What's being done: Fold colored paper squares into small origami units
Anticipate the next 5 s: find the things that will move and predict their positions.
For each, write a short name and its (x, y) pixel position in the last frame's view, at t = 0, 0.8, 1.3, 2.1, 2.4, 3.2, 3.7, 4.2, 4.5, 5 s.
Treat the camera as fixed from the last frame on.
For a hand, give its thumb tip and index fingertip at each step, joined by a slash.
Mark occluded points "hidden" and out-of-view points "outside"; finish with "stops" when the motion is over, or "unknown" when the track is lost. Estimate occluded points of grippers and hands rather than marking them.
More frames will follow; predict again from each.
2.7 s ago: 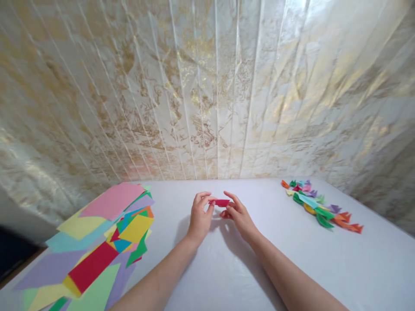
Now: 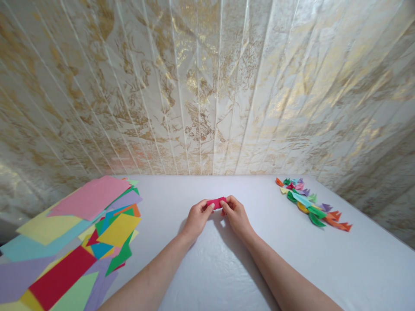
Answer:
left hand: (215, 204)/(217, 206) (214, 203)/(217, 206) (214, 203)/(217, 205) (213, 203)/(216, 205) (215, 205)/(216, 207) (215, 207)/(212, 212) (216, 207)/(212, 213) (214, 205)/(210, 209) (216, 208)/(215, 205) (211, 205)/(210, 206)
right hand: (220, 200)/(223, 207) (221, 200)/(221, 203) (221, 201)/(222, 206) (221, 200)/(223, 206) (220, 201)/(223, 207) (217, 206)/(219, 204) (220, 209)/(220, 196) (221, 204)/(221, 204) (218, 205)/(220, 209) (219, 204)/(223, 210)

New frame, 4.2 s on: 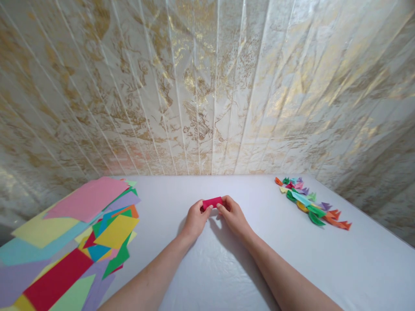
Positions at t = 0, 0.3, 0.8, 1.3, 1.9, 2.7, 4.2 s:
left hand: (213, 206)/(209, 210) (215, 208)/(214, 206) (210, 206)/(209, 207) (205, 199)/(204, 202) (210, 200)/(208, 204) (212, 203)/(210, 210) (214, 207)/(216, 213)

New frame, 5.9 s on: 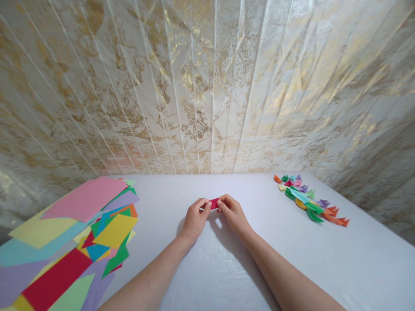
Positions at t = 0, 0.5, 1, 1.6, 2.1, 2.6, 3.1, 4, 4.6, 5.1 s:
right hand: (217, 201)/(217, 206) (217, 201)/(218, 206) (218, 201)/(218, 206) (218, 201)/(218, 205) (216, 202)/(217, 206) (217, 203)/(218, 208) (218, 205)/(213, 198) (217, 203)/(217, 209) (216, 205)/(216, 210) (219, 200)/(219, 208)

